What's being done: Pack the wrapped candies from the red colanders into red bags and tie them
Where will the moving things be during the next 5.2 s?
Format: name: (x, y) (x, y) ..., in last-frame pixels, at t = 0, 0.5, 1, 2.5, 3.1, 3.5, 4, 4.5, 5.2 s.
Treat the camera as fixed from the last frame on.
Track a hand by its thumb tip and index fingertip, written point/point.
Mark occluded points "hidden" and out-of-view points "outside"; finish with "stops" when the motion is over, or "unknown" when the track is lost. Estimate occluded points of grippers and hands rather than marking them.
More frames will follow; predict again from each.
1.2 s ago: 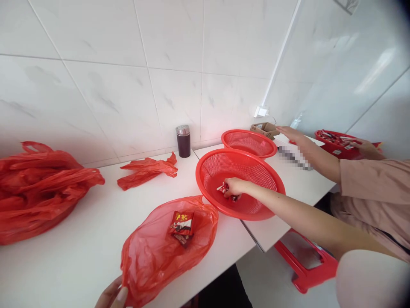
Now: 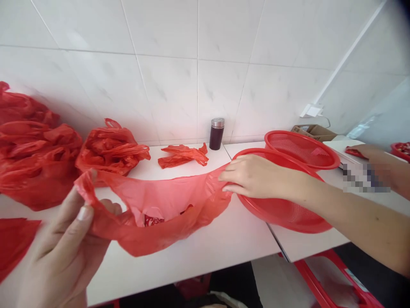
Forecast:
red plastic bag: (160, 214) (183, 222) (161, 240) (175, 215) (176, 212) (178, 202) stops
left hand: (91, 202)/(91, 174) (64, 186)/(88, 180) unknown
right hand: (221, 190)/(224, 190) (224, 153)/(206, 143) (139, 171)/(122, 165) (194, 171)/(196, 173) (181, 182)/(180, 186) (187, 179)/(187, 179) (201, 172)/(199, 173) (197, 167)/(198, 168) (182, 180)/(183, 181)

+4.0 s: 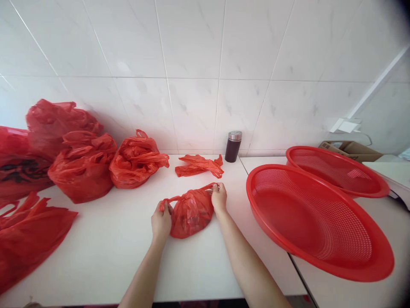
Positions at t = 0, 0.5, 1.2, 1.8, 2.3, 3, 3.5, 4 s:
red plastic bag: (191, 213) (192, 213) (191, 214) (193, 210) (195, 213) (202, 213) (201, 215) (189, 226)
left hand: (165, 203)/(170, 211) (156, 210)/(153, 203) (180, 195)/(182, 196) (181, 192)/(178, 196) (186, 193)/(181, 193) (189, 206)/(189, 204) (187, 208)/(188, 208) (184, 212)/(183, 222)
right hand: (216, 184)/(214, 186) (213, 180)/(214, 181) (198, 191)/(198, 193) (205, 192)/(202, 189) (192, 195)/(191, 193) (200, 189)/(196, 191) (199, 190)/(194, 192) (187, 200)/(188, 195)

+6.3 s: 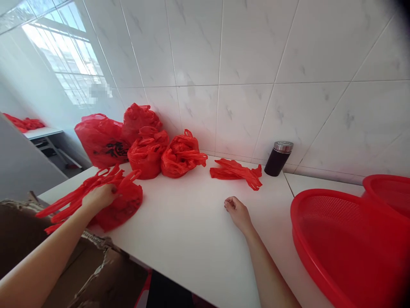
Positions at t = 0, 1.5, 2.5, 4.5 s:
red plastic bag: (120, 204) (123, 195) stops
red plastic bag: (237, 169) (237, 169) (217, 217) hidden
red plastic colander with sticker: (389, 194) (389, 194) (389, 194) outside
left hand: (122, 192)/(114, 193) (200, 219)/(199, 211) (217, 215)/(224, 206) unknown
right hand: (226, 202)/(226, 205) (248, 190)/(247, 183) (202, 238)/(195, 215) outside

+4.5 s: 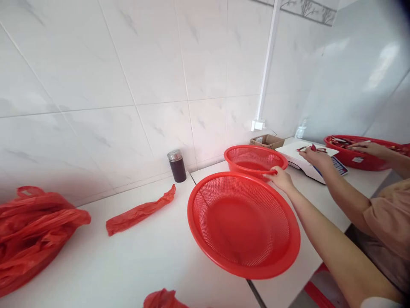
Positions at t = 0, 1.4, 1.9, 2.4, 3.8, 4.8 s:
red plastic bag: hidden hidden hidden outside hidden (122, 305)
red plastic colander with sticker: (256, 160) (222, 232) stops
red and white wrapped candies: hidden (239, 232) (236, 228) (247, 225) (164, 276) (143, 284)
right hand: (266, 173)/(269, 173) (272, 251)/(261, 227) (248, 250)/(230, 223) (249, 227)/(237, 221) (158, 266)/(156, 262) (224, 259)/(207, 214)

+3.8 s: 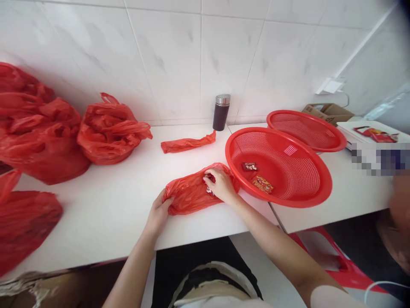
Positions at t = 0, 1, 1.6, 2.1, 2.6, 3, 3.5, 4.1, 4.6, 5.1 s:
red plastic bag: hidden (183, 188) (183, 187) (184, 185) (171, 186) (160, 188) (155, 163) (158, 176) (160, 166) (168, 186)
orange and dark red wrapped candies: (258, 178) (253, 173) (258, 172) (241, 139) (180, 181) hidden hidden hidden hidden hidden
right hand: (206, 177)/(204, 175) (259, 188)/(248, 157) (251, 171)/(249, 162) (237, 139)/(240, 126) (181, 172)/(181, 172) (206, 169)/(191, 152) (211, 109)/(207, 109) (179, 152)/(174, 150) (177, 95)/(178, 89) (170, 135)/(162, 125)

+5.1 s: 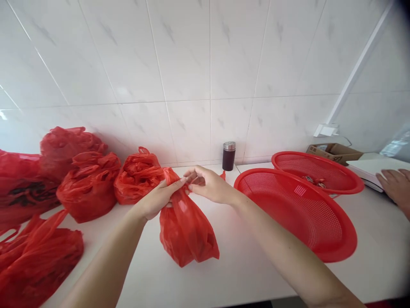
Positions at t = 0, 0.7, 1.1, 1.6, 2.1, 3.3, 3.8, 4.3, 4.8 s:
red plastic bag: (187, 229) (194, 217) (187, 230) (185, 232) (190, 218) (191, 220) (193, 222) (193, 223) (187, 223)
left hand: (186, 179)/(187, 187) (175, 194)/(185, 192) (168, 221)/(173, 222) (166, 217)/(171, 221) (177, 207)/(174, 211) (174, 203)/(178, 206) (177, 204)/(179, 209) (176, 206)/(177, 214) (154, 227)/(157, 239)
right hand: (191, 185)/(186, 178) (188, 186)/(181, 184) (205, 188)/(206, 197) (187, 210)/(191, 210) (197, 196)/(200, 198) (195, 202)/(203, 196) (201, 204)/(201, 202) (201, 204)/(203, 203) (208, 191)/(206, 196)

